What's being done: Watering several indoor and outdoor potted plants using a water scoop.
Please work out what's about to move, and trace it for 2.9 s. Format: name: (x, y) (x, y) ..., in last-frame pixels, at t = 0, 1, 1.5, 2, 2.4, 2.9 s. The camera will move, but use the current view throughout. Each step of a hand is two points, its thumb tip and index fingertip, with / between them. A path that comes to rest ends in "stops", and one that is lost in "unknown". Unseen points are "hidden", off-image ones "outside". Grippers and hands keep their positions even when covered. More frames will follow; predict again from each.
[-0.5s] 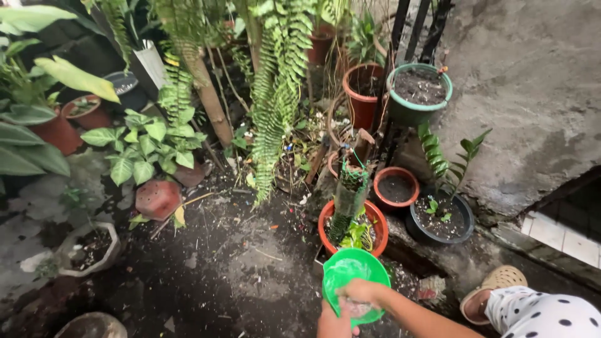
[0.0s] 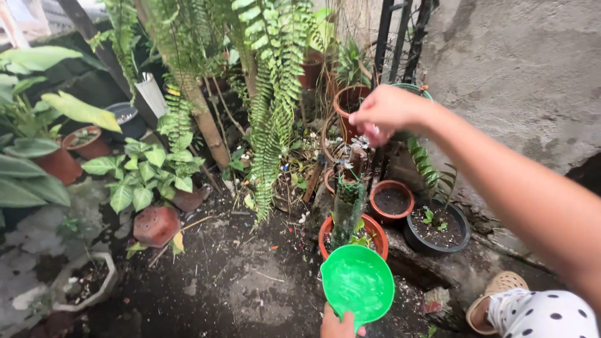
green plastic water scoop: (358, 284) (345, 294) (343, 294) (342, 293) (360, 306) (358, 302)
left hand: (349, 310)/(341, 293) (338, 321)/(328, 300) unknown
right hand: (352, 120)/(368, 133) (370, 289)/(371, 276) (366, 292)/(366, 279) (341, 305)/(337, 294) (356, 269)/(364, 240) (363, 259)/(364, 260)

